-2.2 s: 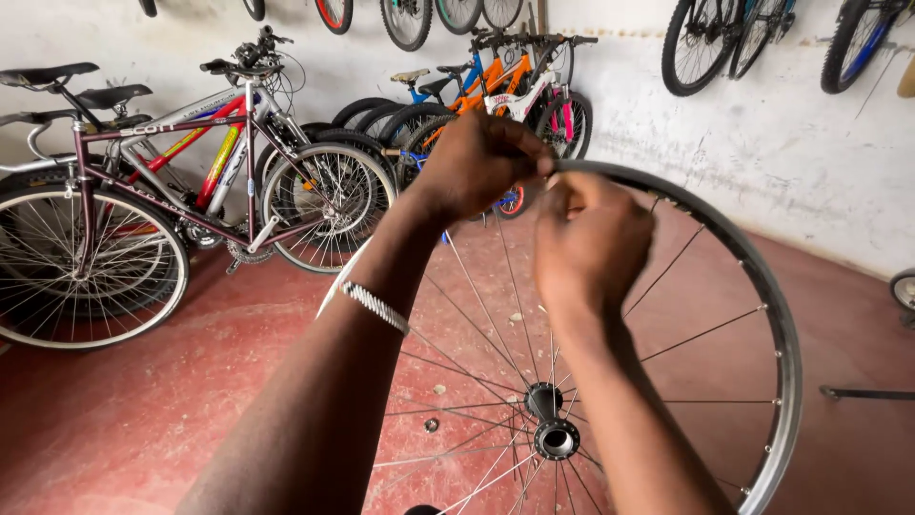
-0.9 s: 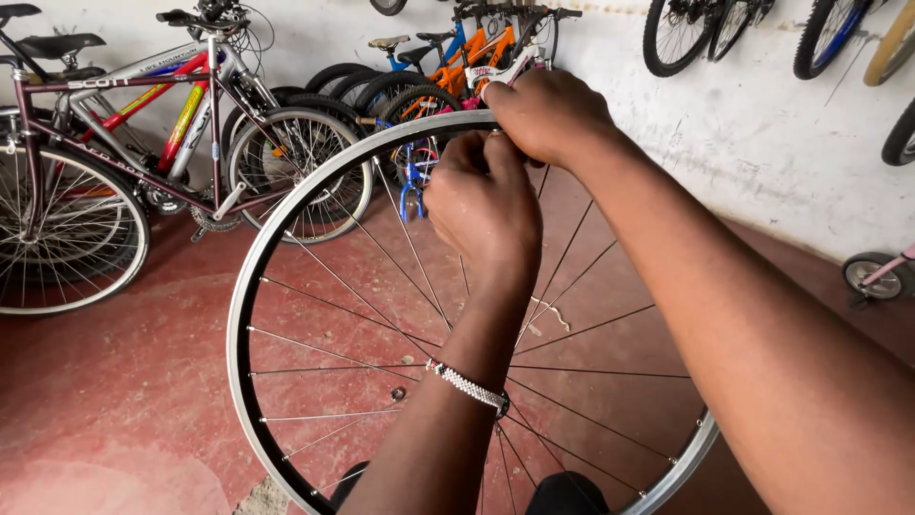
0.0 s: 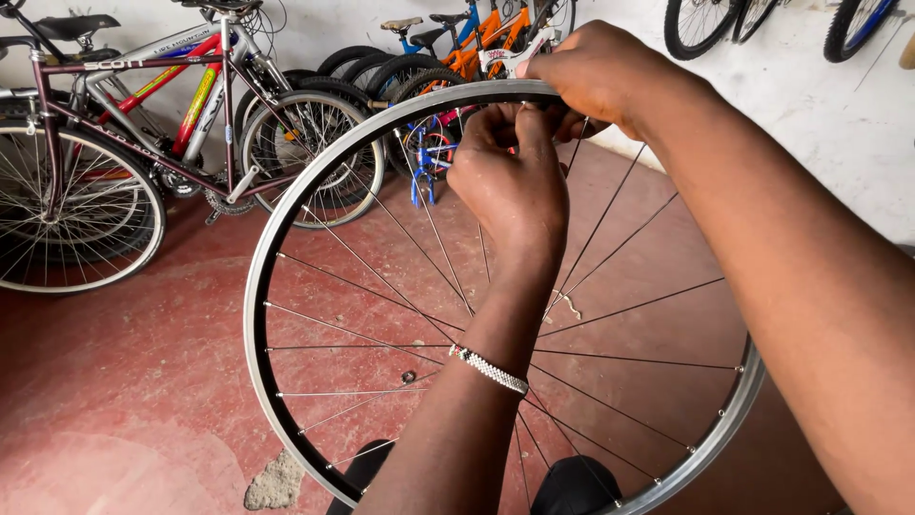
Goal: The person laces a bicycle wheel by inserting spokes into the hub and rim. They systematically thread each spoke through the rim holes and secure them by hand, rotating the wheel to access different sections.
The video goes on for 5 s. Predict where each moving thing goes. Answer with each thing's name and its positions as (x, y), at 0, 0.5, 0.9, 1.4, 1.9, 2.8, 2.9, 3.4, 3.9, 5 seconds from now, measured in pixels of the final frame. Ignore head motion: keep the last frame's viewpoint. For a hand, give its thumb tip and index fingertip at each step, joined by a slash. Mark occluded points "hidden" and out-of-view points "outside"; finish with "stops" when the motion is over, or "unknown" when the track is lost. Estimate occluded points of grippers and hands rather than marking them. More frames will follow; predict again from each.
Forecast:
left hand: (522, 110)/(529, 123) (520, 112)/(532, 126) (514, 118)/(532, 117) (525, 108)/(525, 134) (531, 109)/(525, 136) (531, 102)/(523, 128) (532, 103)/(525, 126) (519, 110)/(529, 119) (529, 109)/(523, 123) (581, 128)/(577, 134)
right hand: (533, 80)/(534, 99) (517, 77)/(525, 129) (529, 69)/(542, 148) (530, 72)/(540, 135) (536, 68)/(547, 129) (542, 64)/(541, 123) (541, 62)/(545, 124) (541, 58)/(547, 118) (546, 83)/(556, 118) (543, 84)/(545, 107)

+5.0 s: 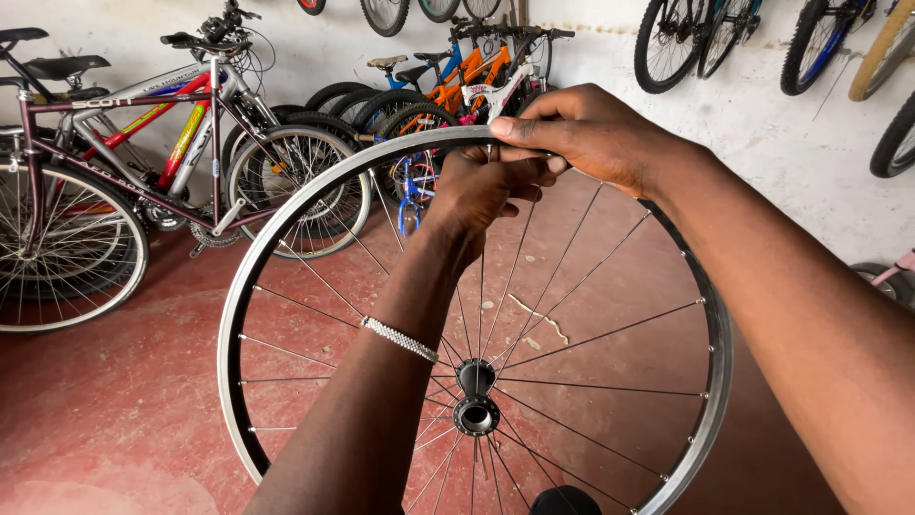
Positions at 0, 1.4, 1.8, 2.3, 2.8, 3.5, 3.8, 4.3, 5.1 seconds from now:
left hand: (541, 169)/(538, 173) (545, 166)/(547, 170) (429, 150)/(428, 169) (441, 149)/(437, 167) (432, 150)/(428, 158) (433, 149)/(424, 163) (421, 153)/(413, 160) (379, 182)/(411, 185) (376, 159)/(371, 167)
right hand: (502, 130)/(508, 149) (491, 133)/(517, 163) (496, 130)/(515, 167) (498, 126)/(524, 166) (493, 126)/(524, 169) (492, 119)/(527, 167) stops

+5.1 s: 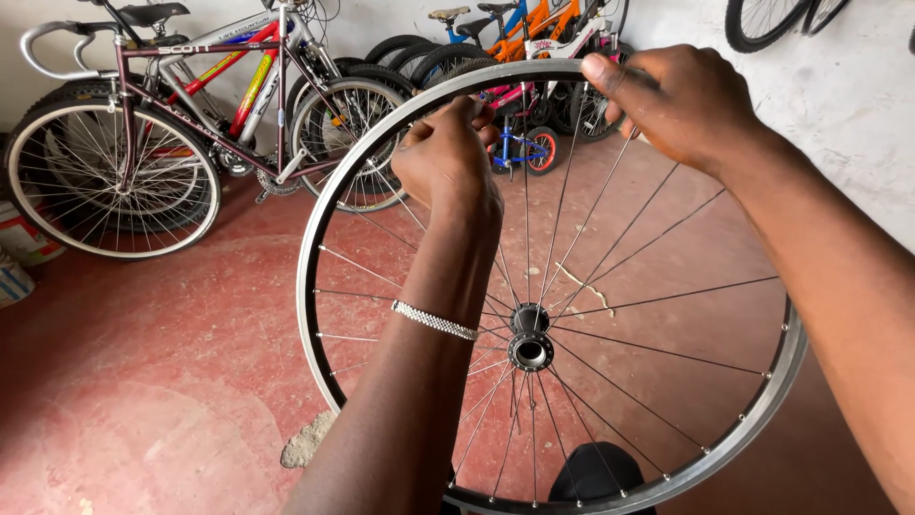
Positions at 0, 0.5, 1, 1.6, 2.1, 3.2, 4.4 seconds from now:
left hand: (461, 103)/(455, 111) (465, 106)/(482, 109) (460, 89)/(473, 117) (467, 109)/(471, 125) (486, 117)/(484, 132) (529, 91)/(532, 95) (436, 121)/(422, 135)
right hand: (596, 67)/(619, 122) (597, 68)/(625, 124) (598, 69)/(623, 124) (598, 68)/(627, 124) (601, 68)/(631, 125) (603, 67)/(632, 127) (613, 64)/(643, 120)

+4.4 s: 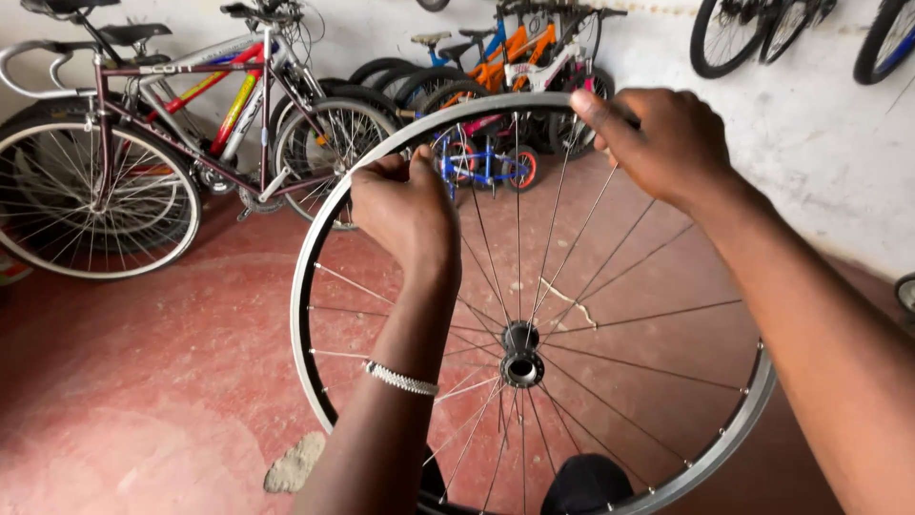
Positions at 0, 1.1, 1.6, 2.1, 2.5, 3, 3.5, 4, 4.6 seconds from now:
left hand: (419, 153)/(406, 167) (460, 127)/(465, 136) (451, 133)/(470, 128) (415, 149)/(439, 145) (411, 153)/(425, 150) (419, 146)/(422, 164) (420, 141)/(431, 146) (462, 132)/(464, 134) (507, 135)/(515, 135)
right hand: (583, 104)/(612, 153) (585, 106)/(619, 160) (588, 106)/(620, 158) (584, 106)/(622, 161) (586, 106)/(623, 159) (586, 106)/(622, 161) (599, 105)/(626, 159) (651, 127)/(654, 182) (622, 51)/(625, 108)

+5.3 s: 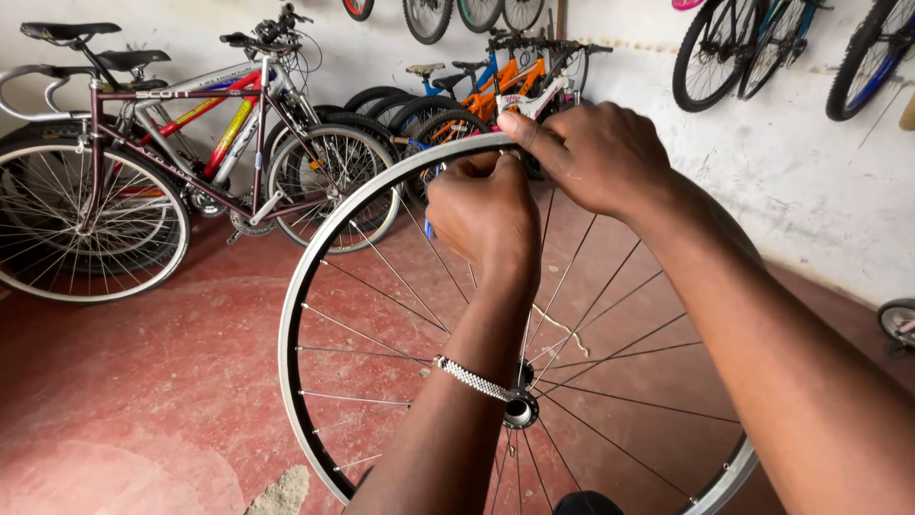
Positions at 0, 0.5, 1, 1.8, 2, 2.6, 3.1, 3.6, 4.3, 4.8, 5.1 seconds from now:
left hand: (505, 161)/(501, 157) (441, 158)/(444, 177) (449, 172)/(463, 178) (450, 172)/(461, 176) (457, 169)/(463, 180) (502, 158)/(517, 156) (510, 158)/(519, 162) (520, 160)/(520, 161) (506, 156)/(511, 163) (420, 196)/(419, 194) (410, 193)/(419, 207)
right hand: (511, 121)/(563, 178) (516, 109)/(563, 175) (515, 118)/(583, 161) (518, 117)/(584, 158) (522, 115)/(583, 155) (522, 115)/(590, 165) (523, 118)/(587, 166) (523, 117)/(586, 167) (524, 118)/(589, 170) (520, 111)/(583, 158) (524, 112)/(592, 162)

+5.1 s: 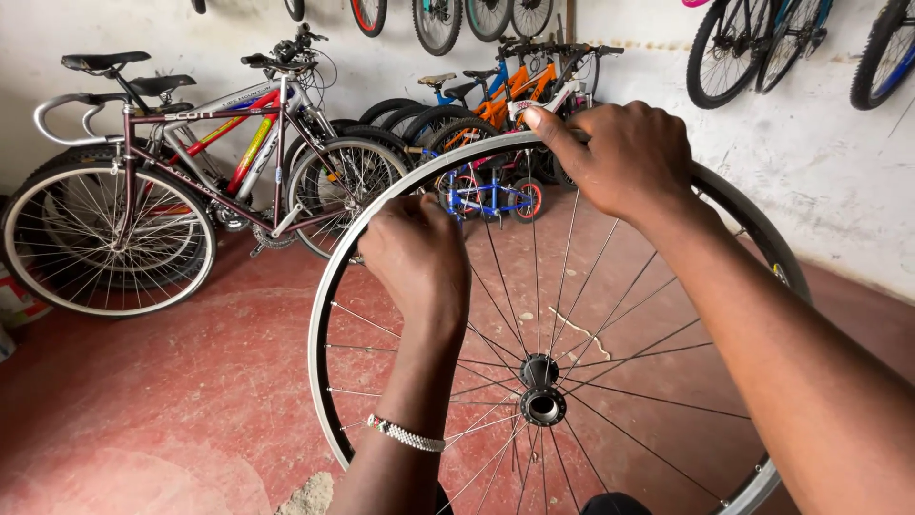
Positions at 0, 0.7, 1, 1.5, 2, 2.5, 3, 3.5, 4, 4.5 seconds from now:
left hand: (425, 203)/(433, 215) (425, 194)/(438, 200) (419, 206)/(451, 212) (424, 193)/(434, 200) (448, 183)/(457, 191) (547, 165)/(566, 176) (590, 171)/(590, 170) (588, 168)/(607, 182) (587, 166)/(592, 175) (586, 173)/(596, 173)
right hand: (532, 121)/(601, 166) (531, 121)/(598, 170) (531, 122)/(597, 168) (529, 122)/(596, 169) (569, 120)/(630, 183) (687, 162)/(689, 252) (736, 186)/(719, 277) (645, 96)/(641, 156) (604, 111)/(635, 175) (605, 118)/(623, 191)

